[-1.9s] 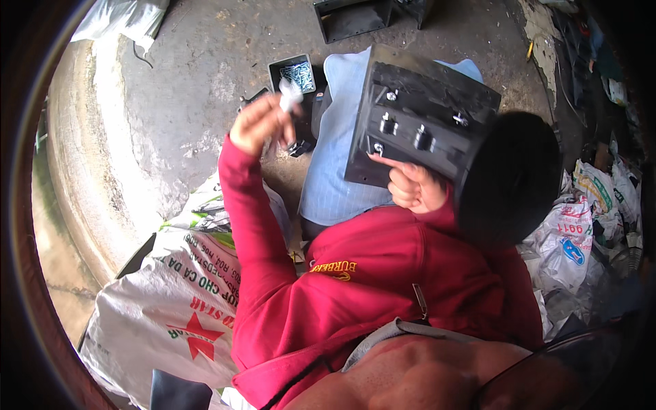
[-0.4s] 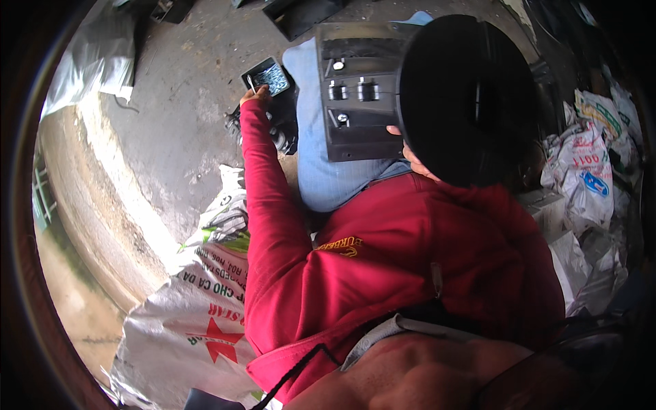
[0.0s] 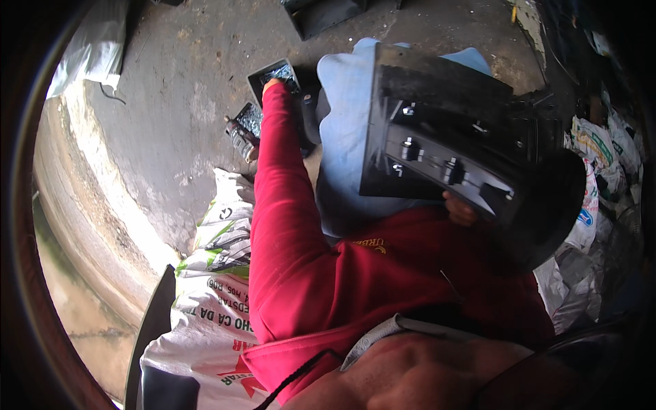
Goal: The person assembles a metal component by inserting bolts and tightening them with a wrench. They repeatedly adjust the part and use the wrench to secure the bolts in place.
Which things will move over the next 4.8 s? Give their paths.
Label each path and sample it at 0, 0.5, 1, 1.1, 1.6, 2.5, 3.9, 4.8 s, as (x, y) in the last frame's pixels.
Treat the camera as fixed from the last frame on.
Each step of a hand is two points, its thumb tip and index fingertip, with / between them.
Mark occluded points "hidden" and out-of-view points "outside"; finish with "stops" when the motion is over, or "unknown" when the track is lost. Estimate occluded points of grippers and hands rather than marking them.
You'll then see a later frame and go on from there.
black metal stand with round disc and base plate: (466, 159) (458, 148) (466, 155) (466, 155) (466, 155) (466, 155) (445, 134) (475, 142)
silver open-end wrench: (273, 102) (326, 143) (412, 219) (438, 209) (452, 206) (442, 208) (414, 207) (455, 202)
left hand: (276, 86)/(273, 86) (275, 81)/(269, 82) (422, 226)/(424, 215) (442, 216)/(444, 205) (445, 207)/(463, 194) (441, 203)/(456, 194) (420, 225)/(420, 213) (463, 196)/(470, 193)
right hand: (467, 182)/(441, 175) (471, 173)/(444, 170) (468, 174)/(440, 172) (466, 177)/(438, 174) (469, 181)/(446, 175) (475, 176)/(453, 165) (476, 157)/(465, 155) (488, 157)/(473, 161)

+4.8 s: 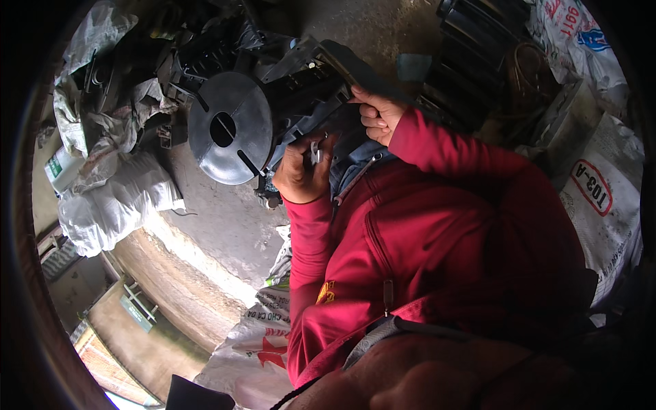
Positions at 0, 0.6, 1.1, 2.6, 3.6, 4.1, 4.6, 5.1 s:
silver open-end wrench: (315, 154) (343, 124) (348, 122) (350, 111) (346, 112) (355, 105) (316, 147) (328, 103)
left hand: (331, 141)/(319, 137) (333, 120)/(339, 102) (334, 112)/(337, 101) (341, 108)/(340, 93) (339, 108)/(336, 93) (348, 106)/(345, 90) (327, 151)/(331, 141) (324, 134)/(322, 100)
right hand: (355, 88)/(353, 103) (351, 93)/(367, 113) (346, 99)/(356, 114) (344, 101)/(350, 115) (345, 99)/(352, 112) (347, 97)/(366, 114) (340, 100)/(348, 109) (349, 96)/(357, 109)

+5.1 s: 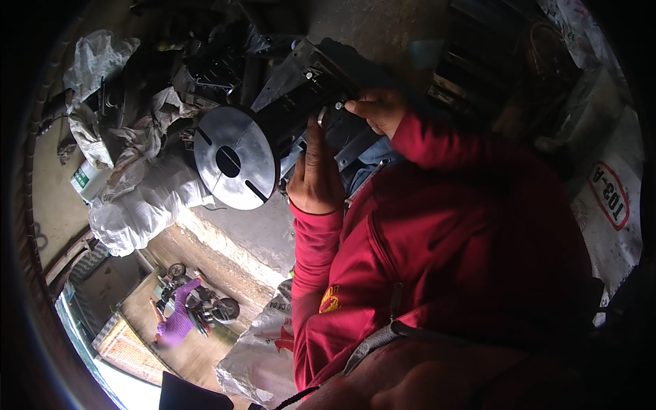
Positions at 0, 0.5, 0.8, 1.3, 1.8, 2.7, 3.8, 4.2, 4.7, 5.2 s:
silver open-end wrench: (321, 119) (336, 114) (332, 110) (334, 118) (347, 109) (352, 108) (336, 114) (332, 108) (347, 101) (348, 96)
left hand: (322, 148)/(312, 119) (326, 140)/(322, 108) (325, 137)/(320, 106) (331, 129)/(322, 108) (346, 117)/(334, 103) (339, 121)/(337, 100) (328, 148)/(329, 119) (324, 144)/(325, 116) (346, 111)/(334, 101) (347, 104)/(335, 102)
right hand: (345, 105)/(356, 116) (349, 105)/(358, 113) (349, 103)/(358, 113) (352, 103)/(370, 115) (355, 94)/(364, 111) (356, 99)/(362, 111) (355, 93)/(364, 109) (353, 95)/(356, 106) (355, 96)/(364, 110) (357, 93)/(368, 113)

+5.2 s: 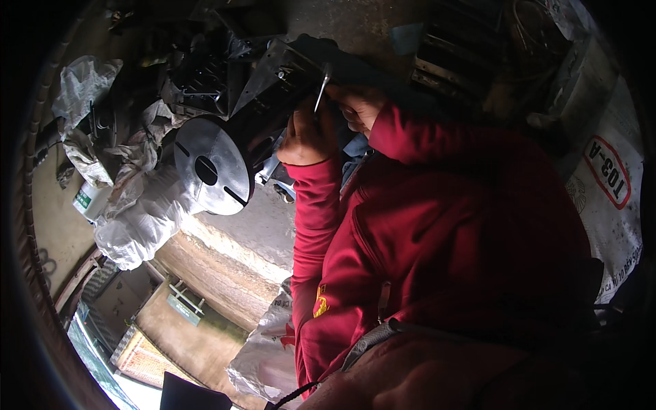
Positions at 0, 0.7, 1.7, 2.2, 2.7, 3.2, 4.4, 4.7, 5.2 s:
black metal stand with round disc and base plate: (256, 123) (255, 122) (266, 127) (268, 118) (268, 116) (272, 118) stops
silver open-end wrench: (321, 92) (330, 87) (345, 80) (341, 82) (338, 77) (352, 83) (341, 82) stops
left hand: (321, 101)/(309, 101) (322, 98)/(310, 96) (332, 100)/(320, 90) (331, 98)/(318, 100) (331, 100)/(317, 91) (336, 99)/(322, 92) (331, 107)/(319, 97) stops
right hand: (331, 89)/(345, 107) (332, 85)/(343, 104) (340, 78)/(356, 91) (343, 75)/(354, 87) (344, 77)/(351, 86) (343, 80)/(348, 89) (345, 81)/(354, 89) (344, 78)/(355, 83) (344, 80)/(354, 88)

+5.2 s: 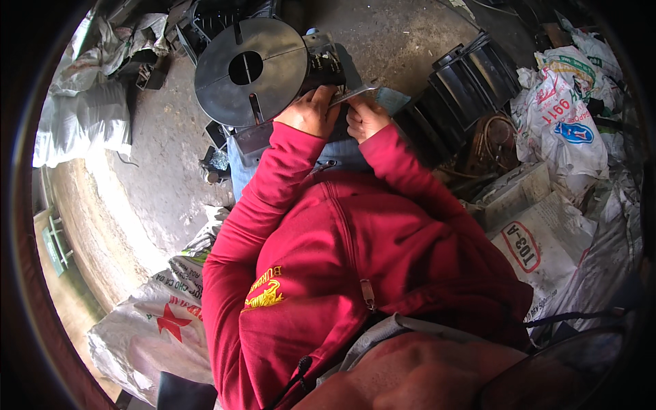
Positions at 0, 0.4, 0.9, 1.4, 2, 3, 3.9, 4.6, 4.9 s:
silver open-end wrench: (352, 95) (356, 94) (355, 91) (352, 90) (327, 98) (350, 91) (355, 96) stops
left hand: (336, 103)/(333, 90) (337, 104)/(333, 90) (336, 101)/(335, 90) (337, 100)/(330, 91) (304, 131)/(313, 106) (335, 98)/(334, 91) (337, 102)/(332, 92) (342, 102)/(333, 95) (341, 100)/(330, 97)

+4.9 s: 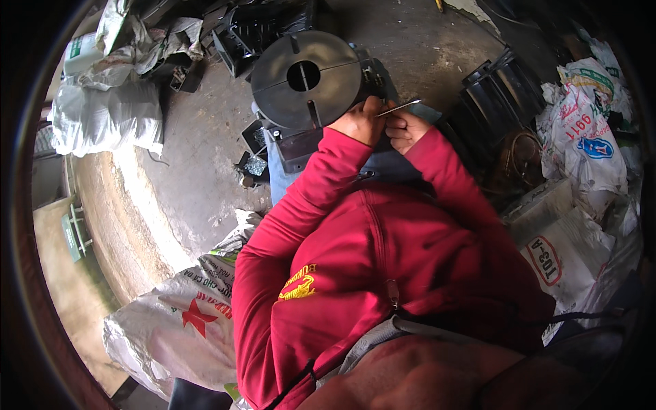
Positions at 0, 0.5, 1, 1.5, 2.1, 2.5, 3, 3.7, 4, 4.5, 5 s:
left hand: (383, 113)/(373, 110) (383, 114)/(375, 109) (382, 116)/(376, 108) (384, 117)/(378, 108) (378, 117)/(378, 106) (375, 115)/(372, 106) (369, 118)/(374, 103) (377, 113)/(374, 104) stops

